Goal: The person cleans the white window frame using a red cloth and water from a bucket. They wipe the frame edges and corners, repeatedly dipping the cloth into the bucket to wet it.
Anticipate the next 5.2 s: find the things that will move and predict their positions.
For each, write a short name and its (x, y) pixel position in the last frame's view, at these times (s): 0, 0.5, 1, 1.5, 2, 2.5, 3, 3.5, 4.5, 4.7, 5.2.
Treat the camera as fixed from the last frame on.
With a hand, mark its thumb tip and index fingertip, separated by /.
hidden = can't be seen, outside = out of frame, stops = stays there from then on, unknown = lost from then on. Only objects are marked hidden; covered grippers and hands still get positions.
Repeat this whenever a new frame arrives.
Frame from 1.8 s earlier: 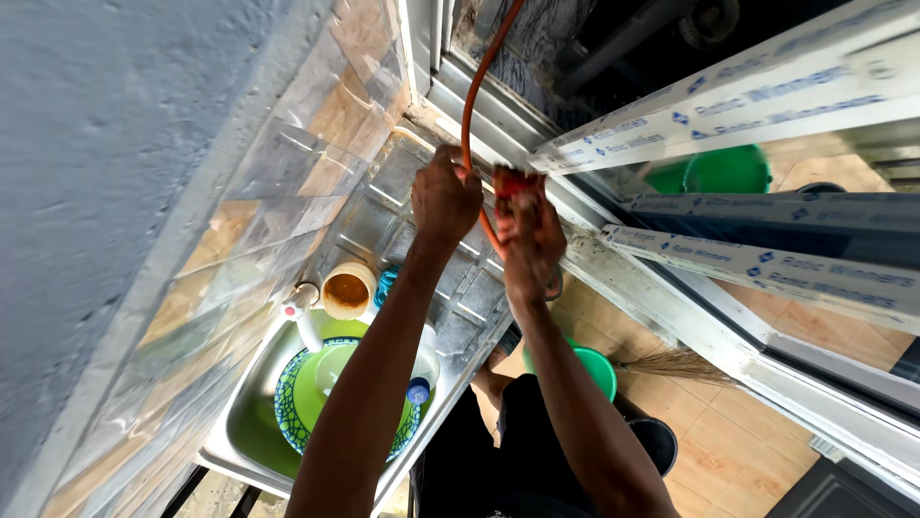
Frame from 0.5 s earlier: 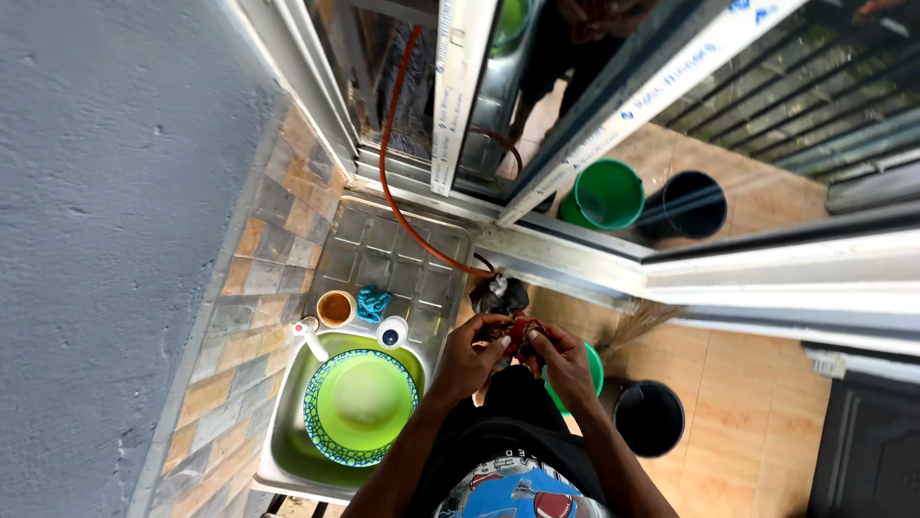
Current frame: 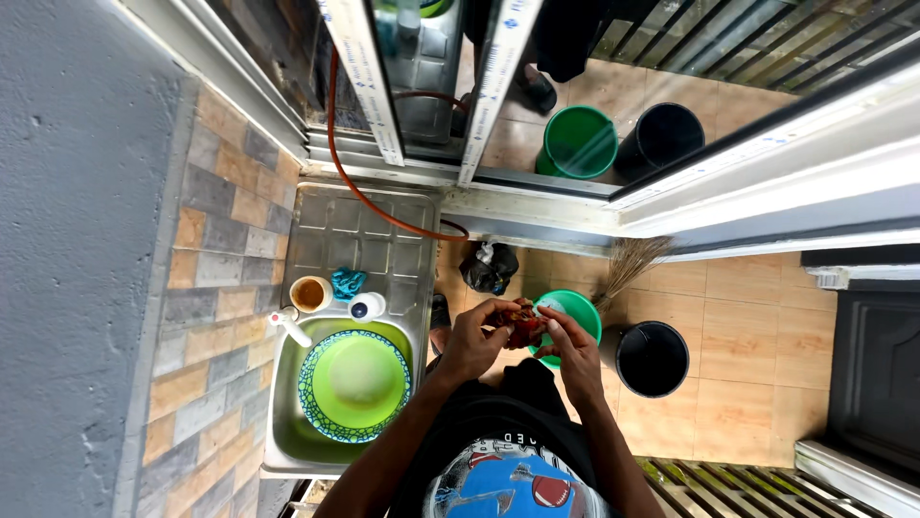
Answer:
red cloth: (522, 327) (657, 450) (751, 495) (760, 451) (706, 348) (689, 337) (675, 327) (686, 338) hidden hidden (720, 394)
left hand: (508, 328)/(518, 308) (658, 451)/(669, 434) (747, 497)/(755, 483) (792, 442)/(797, 432) (724, 376)/(720, 372) (698, 361)/(695, 359) (690, 364)/(688, 362) (694, 364)/(692, 362) (698, 365)/(694, 364) (699, 366)/(696, 364) (725, 401)/(720, 398)
right hand: (554, 325)/(541, 310) (665, 455)/(656, 435) (756, 499)/(749, 482) (779, 465)/(774, 464) (711, 362)/(713, 361) (685, 323)/(690, 321) (674, 322)/(672, 323) (693, 331)/(692, 332) (713, 343)/(704, 347) (718, 344)/(710, 349) (723, 388)/(720, 383)

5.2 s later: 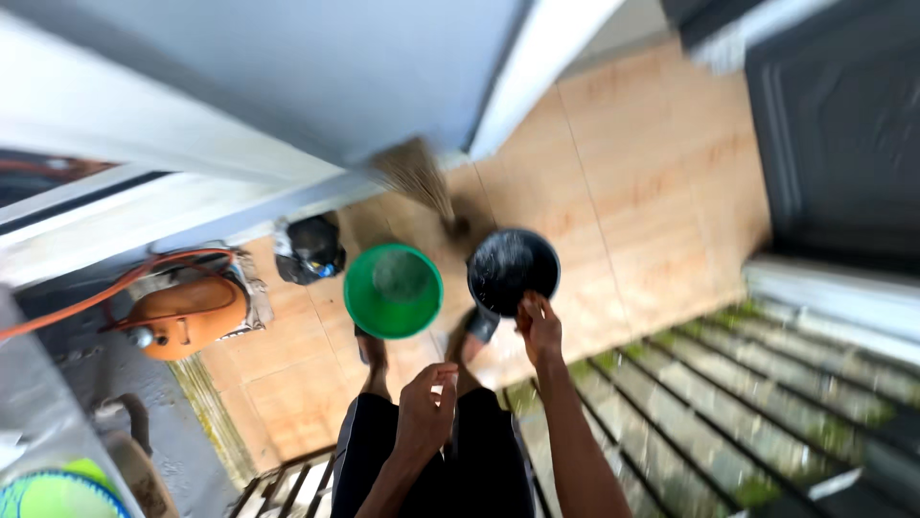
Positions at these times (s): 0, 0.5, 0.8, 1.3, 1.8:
red cloth: (526, 309) (467, 321) (262, 427) outside outside
left hand: (450, 375)/(453, 366) (341, 460)/(338, 446) (228, 482)/(195, 453) outside outside
right hand: (527, 300)/(525, 292) (463, 296)/(457, 297) (280, 392)/(283, 371) outside outside

